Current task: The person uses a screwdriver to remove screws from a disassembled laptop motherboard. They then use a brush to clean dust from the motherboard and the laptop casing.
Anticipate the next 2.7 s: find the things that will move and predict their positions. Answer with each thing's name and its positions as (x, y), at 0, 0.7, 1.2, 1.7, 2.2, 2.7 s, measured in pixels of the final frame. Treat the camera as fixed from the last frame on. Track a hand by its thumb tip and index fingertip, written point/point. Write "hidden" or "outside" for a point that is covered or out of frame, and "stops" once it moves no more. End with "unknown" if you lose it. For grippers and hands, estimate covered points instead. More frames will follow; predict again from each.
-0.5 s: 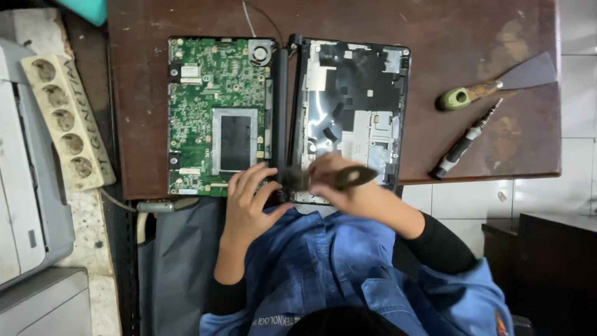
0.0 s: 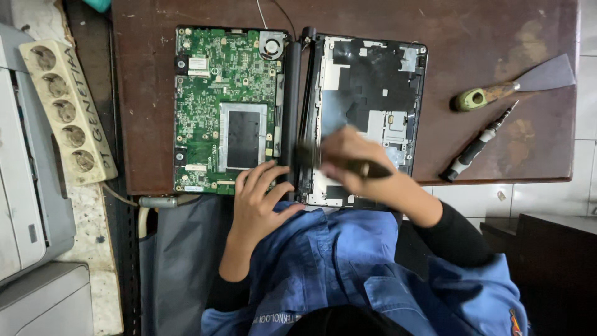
wooden-handled paintbrush: (341, 162) (346, 77) (478, 57) (450, 78) stops
left hand: (306, 203)/(293, 188) (304, 121)/(306, 94) (315, 127)/(308, 96) (275, 122)/(266, 81) (213, 124)/(161, 91) (243, 158)/(200, 127)
right hand: (320, 168)/(325, 168) (317, 101)/(323, 91) (464, 59)/(488, 47) (423, 140)/(442, 149) (400, 130)/(418, 111) (424, 103)/(434, 82)

